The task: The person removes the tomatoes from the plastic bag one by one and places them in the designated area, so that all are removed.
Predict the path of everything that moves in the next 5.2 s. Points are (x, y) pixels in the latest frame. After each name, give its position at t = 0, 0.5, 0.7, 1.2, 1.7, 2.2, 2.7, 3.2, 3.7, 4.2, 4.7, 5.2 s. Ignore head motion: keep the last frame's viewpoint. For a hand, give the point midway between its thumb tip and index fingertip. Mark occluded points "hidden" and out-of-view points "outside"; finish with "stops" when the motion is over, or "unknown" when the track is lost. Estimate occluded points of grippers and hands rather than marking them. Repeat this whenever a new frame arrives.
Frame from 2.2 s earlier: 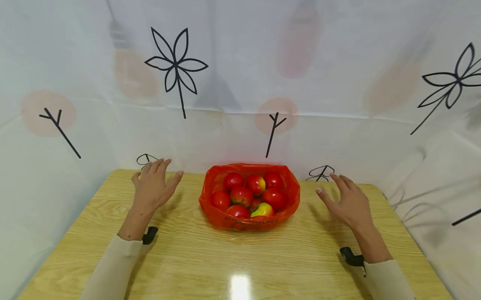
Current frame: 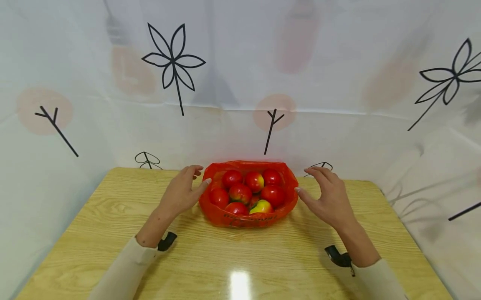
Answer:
left hand: (212, 176) (214, 174) (215, 174) (216, 173) (222, 170) (220, 170) stops
right hand: (309, 182) (298, 182) (294, 183) (282, 182) (274, 183) (273, 186) (274, 195) (274, 198) (274, 199) (274, 195) (275, 191) (276, 188)

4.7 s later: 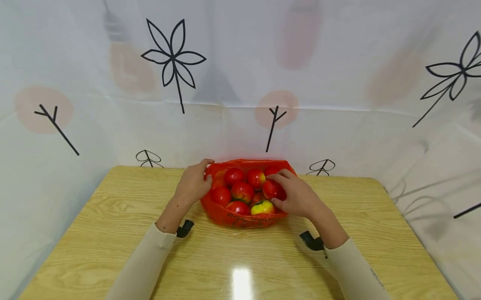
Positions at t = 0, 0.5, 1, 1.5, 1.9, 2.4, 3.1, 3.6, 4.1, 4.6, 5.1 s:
red tomato: (273, 189) (275, 187) (278, 182) (287, 177) (292, 175) (300, 173) (308, 170) (311, 170) (311, 172) (311, 174) (309, 176)
right hand: (277, 190) (278, 186) (282, 183) (291, 176) (296, 174) (304, 171) (313, 168) (316, 168) (317, 170) (317, 173) (316, 175)

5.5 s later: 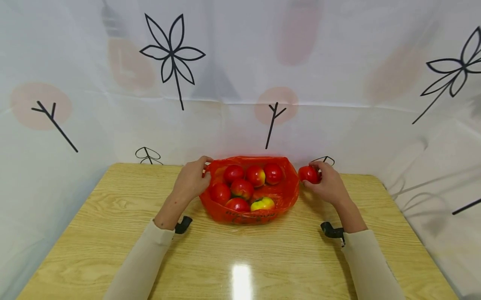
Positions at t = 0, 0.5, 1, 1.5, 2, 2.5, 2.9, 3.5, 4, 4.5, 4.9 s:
right hand: (315, 175) (315, 177) (314, 177) (314, 175) (313, 171) (310, 169) (307, 169) (299, 172) (291, 177) (286, 181) (281, 184)

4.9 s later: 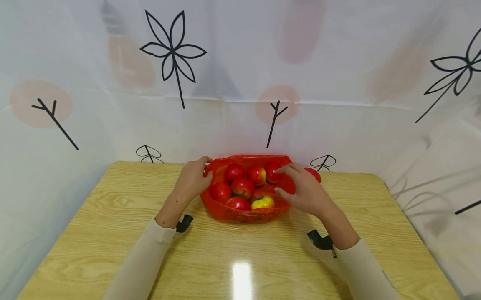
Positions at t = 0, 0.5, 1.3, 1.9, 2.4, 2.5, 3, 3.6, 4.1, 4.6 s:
red and yellow tomato: (263, 204) (263, 204) (263, 204) (262, 205) (262, 206) (263, 206) (263, 206) (266, 197) (271, 190) (277, 186)
right hand: (282, 183) (278, 190) (271, 200) (269, 204) (269, 206) (268, 209) (268, 207) (271, 199) (273, 191) (278, 186)

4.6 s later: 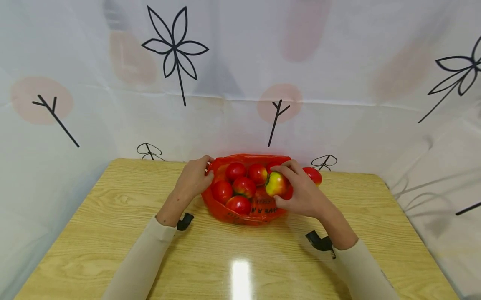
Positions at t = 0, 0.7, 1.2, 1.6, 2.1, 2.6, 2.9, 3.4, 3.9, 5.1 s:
red and yellow tomato: (278, 185) (289, 177) (301, 172) (308, 170) (317, 168) (326, 167) (330, 167) (335, 168) (336, 171) (336, 178)
right hand: (280, 185) (292, 177) (304, 171) (312, 169) (322, 167) (329, 166) (334, 165) (340, 167) (341, 169) (340, 177)

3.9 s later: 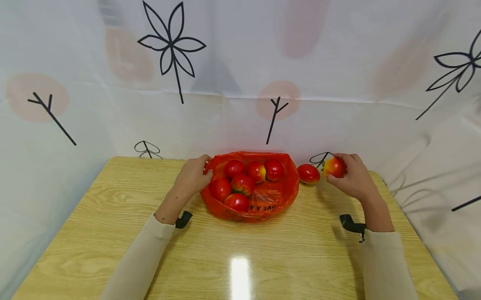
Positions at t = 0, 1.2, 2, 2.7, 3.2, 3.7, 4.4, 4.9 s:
red and yellow tomato: (334, 168) (334, 175) (328, 175) stops
right hand: (339, 167) (338, 175) (336, 169) (327, 165) (316, 166) (306, 169) (291, 174) (279, 179)

